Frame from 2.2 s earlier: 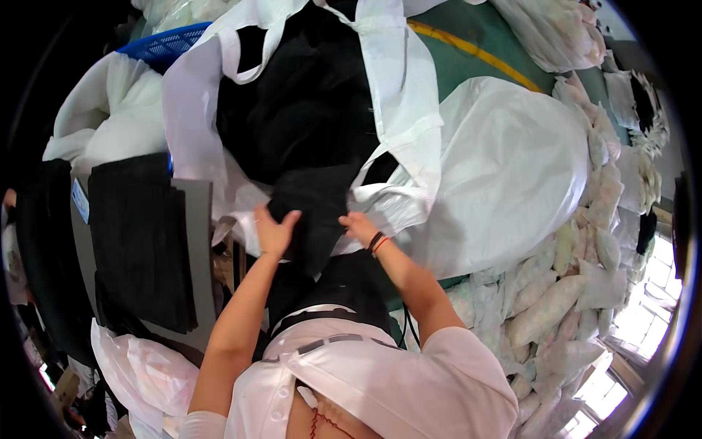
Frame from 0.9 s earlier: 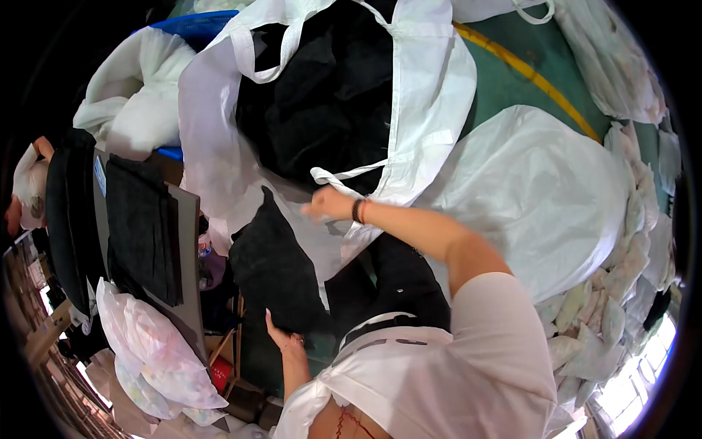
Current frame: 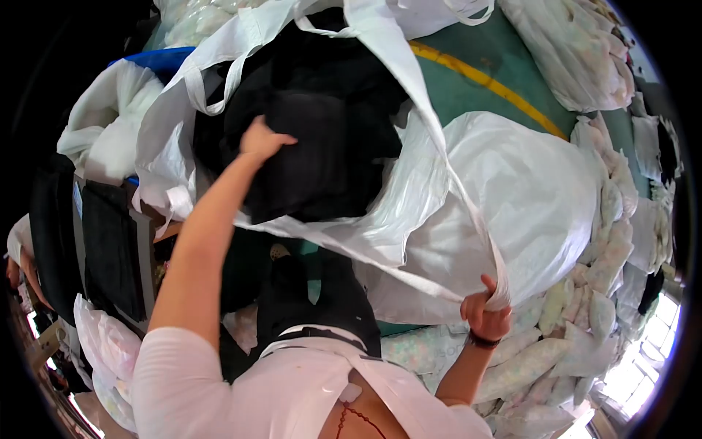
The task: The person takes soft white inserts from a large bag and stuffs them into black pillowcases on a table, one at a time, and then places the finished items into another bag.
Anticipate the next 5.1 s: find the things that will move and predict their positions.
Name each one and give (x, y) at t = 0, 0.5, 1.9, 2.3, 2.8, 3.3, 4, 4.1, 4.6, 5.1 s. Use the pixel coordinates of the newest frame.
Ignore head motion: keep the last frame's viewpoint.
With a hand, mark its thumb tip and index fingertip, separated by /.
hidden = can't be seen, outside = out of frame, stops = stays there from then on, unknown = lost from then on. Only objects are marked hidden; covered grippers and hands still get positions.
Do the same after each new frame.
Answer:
large white bag with handles: (302, 143) (278, 142) (122, 163) stops
soft white pillow insert: (110, 351) (110, 351) (74, 347) (82, 310) (90, 280) (88, 286) (88, 290) (88, 291) (88, 295) (64, 282)
left hand: (290, 139)/(264, 119) (329, 221)/(324, 213) (87, 352)/(77, 349) (80, 295)/(74, 288) (91, 265)/(82, 259) (89, 275)/(79, 270) (108, 299)/(96, 290) (105, 292)/(92, 285) (86, 287)/(76, 286) (73, 288)/(69, 284)
right hand: (513, 309)/(482, 267) (462, 259)/(443, 258) (46, 323)/(45, 313) (79, 302)/(71, 296) (82, 269)/(74, 263) (89, 273)/(79, 268) (104, 285)/(94, 278) (100, 283)/(90, 276) (86, 273)/(76, 266) (63, 285)/(60, 275)

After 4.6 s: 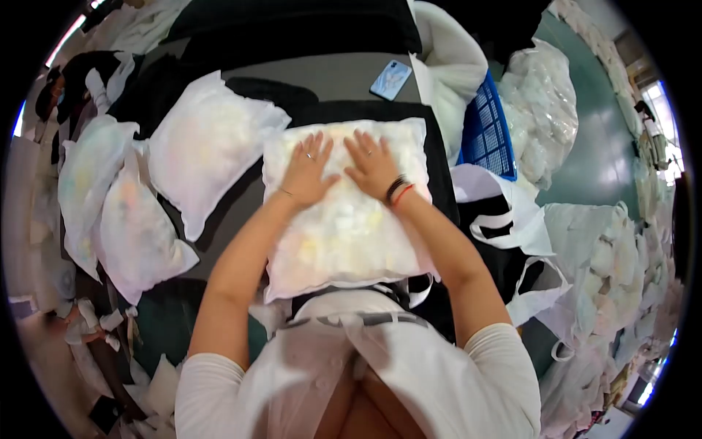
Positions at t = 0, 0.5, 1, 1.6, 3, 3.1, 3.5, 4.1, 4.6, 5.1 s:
soft white pillow insert: (347, 206) (376, 159) (418, 178) (403, 189) (401, 209) (401, 212) (384, 220) (305, 255) (321, 250) (325, 248)
black pillowcase: (356, 111) (356, 111) (337, 173) (338, 158) (306, 198) (311, 199) (296, 191) (294, 185) (301, 162) (348, 192)
left hand: (330, 167)/(320, 135) (392, 214)/(389, 190) (339, 169)/(341, 156) (344, 144)/(346, 129) (335, 179)/(323, 151) (346, 184)/(324, 149) (337, 163)/(345, 140) (325, 185)/(327, 178) (325, 220)/(317, 192) (354, 220)/(351, 210)
right hand: (353, 166)/(356, 137) (382, 167)/(386, 144) (432, 169)/(465, 114) (390, 170)/(388, 141) (334, 216)/(319, 198) (361, 219)/(351, 202) (380, 169)/(404, 164) (324, 201)/(333, 196) (340, 202)/(333, 206) (391, 248)/(385, 237)

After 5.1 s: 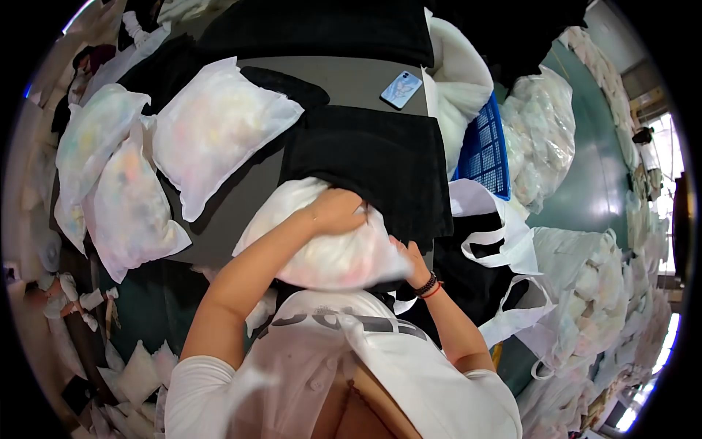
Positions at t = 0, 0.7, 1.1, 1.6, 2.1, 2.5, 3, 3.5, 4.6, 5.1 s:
soft white pillow insert: (327, 239) (322, 209) (356, 172) (394, 212) (347, 198) (351, 190) (362, 206) (377, 195) (339, 193) (346, 183)
black pillowcase: (356, 187) (325, 197) (328, 235) (333, 220) (337, 167) (343, 151) (355, 178) (345, 194) (335, 216) (344, 203)
left hand: (359, 214)/(356, 205) (292, 211)/(284, 182) (319, 193)/(317, 171) (357, 182)/(350, 183) (312, 176)/(308, 162) (332, 169)/(323, 167) (337, 188)/(327, 187) (361, 218)/(347, 219) (313, 227)/(305, 215) (320, 174)/(324, 163)
right hand: (391, 246)/(386, 236) (326, 217)/(303, 168) (357, 187)/(358, 140) (403, 234)/(402, 206) (327, 183)/(342, 178) (360, 178)/(350, 164) (351, 179)/(344, 164) (319, 235)/(312, 235) (347, 234)/(346, 227) (356, 198)/(364, 178)

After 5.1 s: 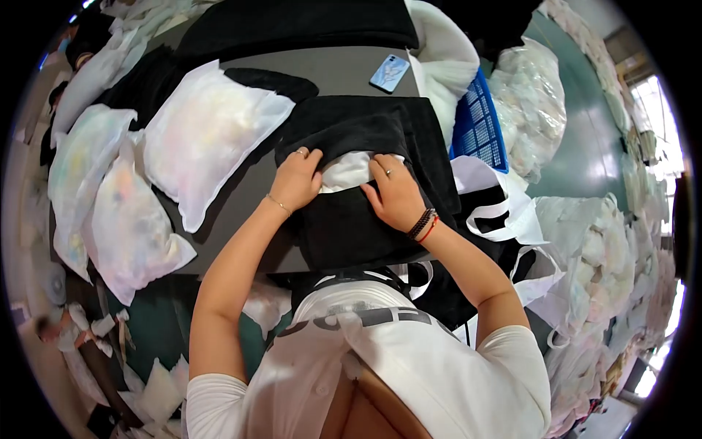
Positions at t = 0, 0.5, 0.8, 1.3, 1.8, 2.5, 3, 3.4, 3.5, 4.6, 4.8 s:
soft white pillow insert: (351, 171) (350, 173) (350, 174) (349, 175) (362, 169) (398, 168) hidden hidden hidden hidden hidden
black pillowcase: (351, 192) (354, 195) (350, 182) (349, 192) (365, 195) (358, 195) (372, 197) (380, 206) (380, 201) (392, 202) (385, 209)
left hand: (322, 166)/(325, 154) (377, 196)/(363, 199) (374, 135)/(362, 139) (305, 176)/(298, 184) (301, 185)/(295, 184) (294, 185)/(301, 199) (329, 179)/(330, 157) (396, 163)/(403, 159) (403, 160)/(403, 159) (394, 179)/(409, 174) (321, 199)/(329, 182)
right hand: (364, 186)/(369, 164) (373, 198)/(381, 203) (369, 141)/(376, 150) (312, 213)/(318, 199) (315, 208)/(317, 204) (362, 180)/(367, 182) (389, 163)/(392, 162) (396, 178)/(401, 175) (408, 174)/(412, 173) (413, 188)/(417, 182) (415, 189)/(423, 189)

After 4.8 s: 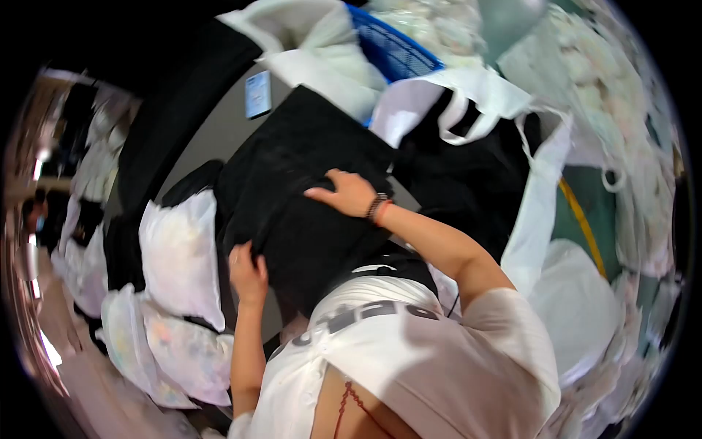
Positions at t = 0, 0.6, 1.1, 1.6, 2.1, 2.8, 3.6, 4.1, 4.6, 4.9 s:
black pillowcase: (307, 225) (480, 162) hidden hidden hidden hidden hidden hidden hidden hidden
soft white pillow insert: (181, 255) (181, 255) (177, 253) (183, 245) (246, 199) (288, 193) (289, 208) (264, 235) (282, 222) (295, 193)
left hand: (259, 256)/(251, 243) (277, 259)/(277, 258) (205, 281)/(183, 279) (192, 282)/(193, 286) (231, 280)/(228, 255) (230, 179)/(225, 167) (267, 205)/(250, 187) (277, 258)/(264, 236) (247, 251)/(231, 248) (290, 214)/(277, 206)
right hand: (312, 191)/(329, 178) (489, 198)/(479, 197) (565, 432)/outside unknown

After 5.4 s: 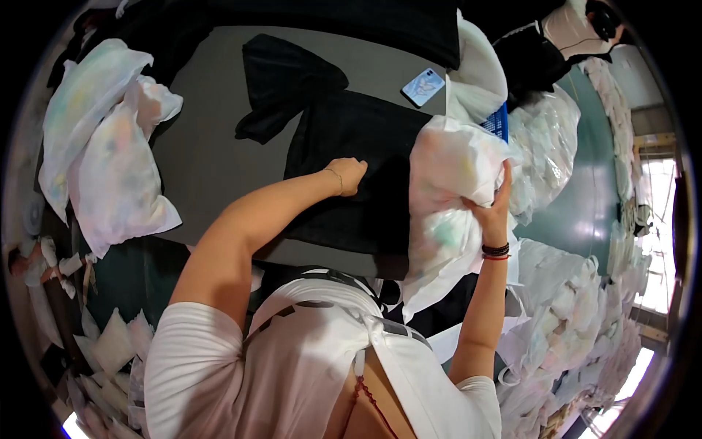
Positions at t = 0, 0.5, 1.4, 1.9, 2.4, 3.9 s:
soft white pillow insert: (452, 203) (412, 234) (392, 211) (406, 196) (390, 210) (335, 224)
black pillowcase: (356, 176) (377, 159) (318, 175) (315, 166) (313, 145) (347, 152)
left hand: (352, 180)/(357, 169) (400, 149)/(402, 138) (356, 165)/(344, 189) (350, 200)/(342, 211) (369, 177)/(371, 135) (370, 213)/(382, 177)
right hand: (459, 195)/(492, 161) (393, 205)/(394, 169) (393, 190)/(412, 166) (332, 128)/(330, 119) (358, 207)/(344, 191) (385, 187)/(380, 197)

